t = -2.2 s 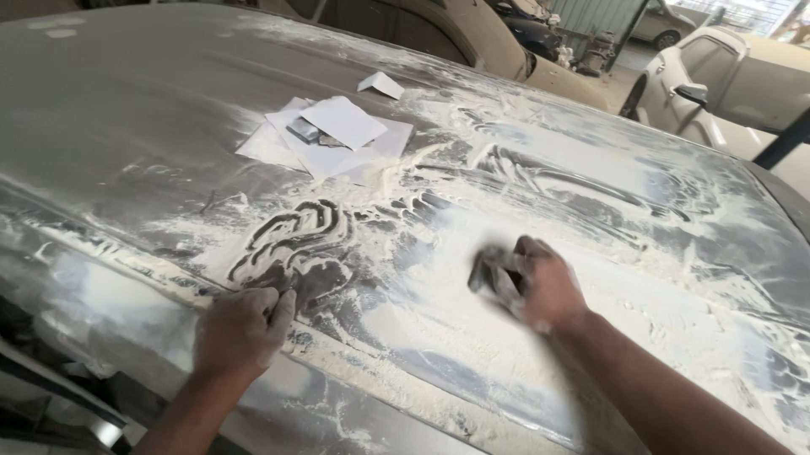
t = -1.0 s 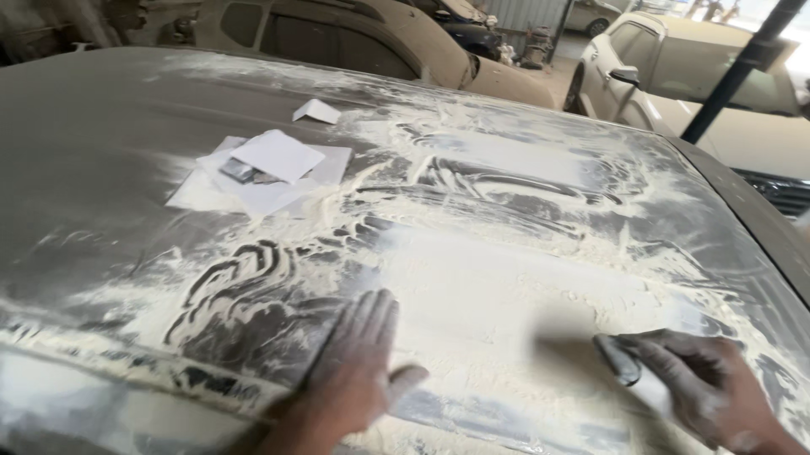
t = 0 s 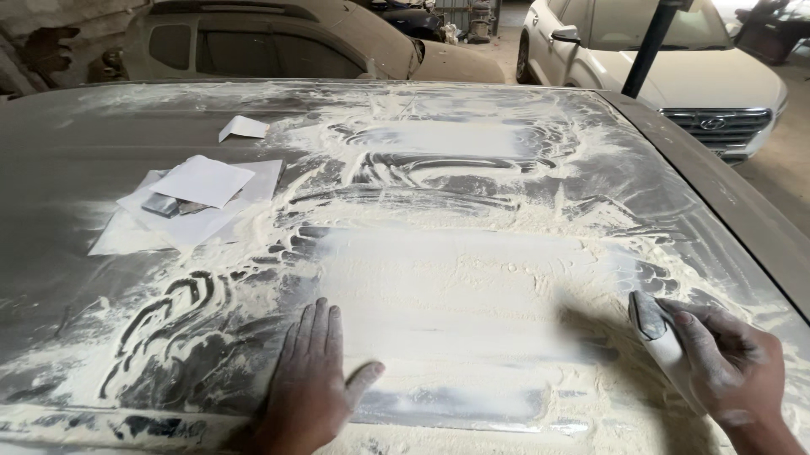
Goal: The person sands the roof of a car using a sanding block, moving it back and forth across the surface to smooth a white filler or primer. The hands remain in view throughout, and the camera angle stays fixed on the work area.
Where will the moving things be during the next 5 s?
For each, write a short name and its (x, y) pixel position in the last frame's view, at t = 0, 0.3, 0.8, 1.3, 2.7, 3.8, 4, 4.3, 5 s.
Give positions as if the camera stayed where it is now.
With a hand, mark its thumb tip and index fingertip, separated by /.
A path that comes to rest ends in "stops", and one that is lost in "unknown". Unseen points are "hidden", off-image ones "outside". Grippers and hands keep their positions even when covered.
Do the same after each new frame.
sanding block wrapped in sandpaper: (659, 337) (667, 325) (677, 329) (584, 312) (482, 339) (485, 339) (403, 297) (426, 315) (434, 278)
left hand: (385, 362)/(337, 299) (558, 430)/(500, 339) (588, 430)/(542, 336) (316, 357)/(269, 307) (321, 339)/(279, 290) (358, 335)/(313, 293) (424, 339)/(388, 266) (443, 341)/(418, 292) (448, 313)/(425, 275)
right hand: (681, 320)/(669, 305) (698, 315)/(690, 305) (708, 327)/(705, 314) (607, 310)/(600, 294) (491, 325)/(485, 325) (477, 328)/(484, 333) (394, 293)/(405, 283) (566, 265)/(570, 244) (685, 358)/(718, 324)

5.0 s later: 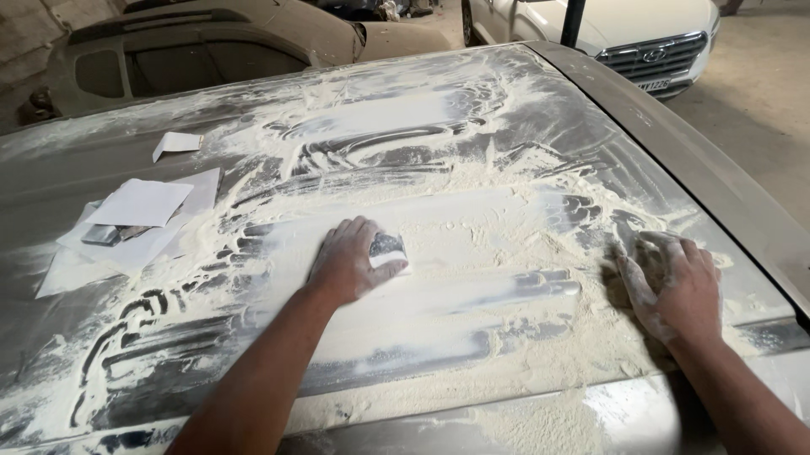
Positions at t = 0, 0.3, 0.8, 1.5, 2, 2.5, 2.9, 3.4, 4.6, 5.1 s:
sanding block wrapped in sandpaper: (383, 252) (383, 266) (422, 245) (466, 238) (469, 266) (492, 236) (491, 243) (457, 287) (352, 266) (307, 306)
left hand: (401, 281)/(375, 251) (410, 281)/(387, 250) (440, 271)/(413, 240) (480, 267)/(452, 232) (498, 278)/(471, 237) (504, 267)/(477, 234) (509, 271)/(478, 233) (487, 300)/(454, 260) (377, 286)/(339, 270) (324, 300)/(288, 289)
right hand: (628, 277)/(652, 241) (617, 282)/(640, 247) (618, 275)/(639, 241) (616, 277)/(636, 245) (614, 281)/(635, 249) (610, 280)/(632, 247) (610, 282)/(631, 246) (607, 282)/(625, 248) (609, 284)/(633, 242) (623, 276)/(638, 243)

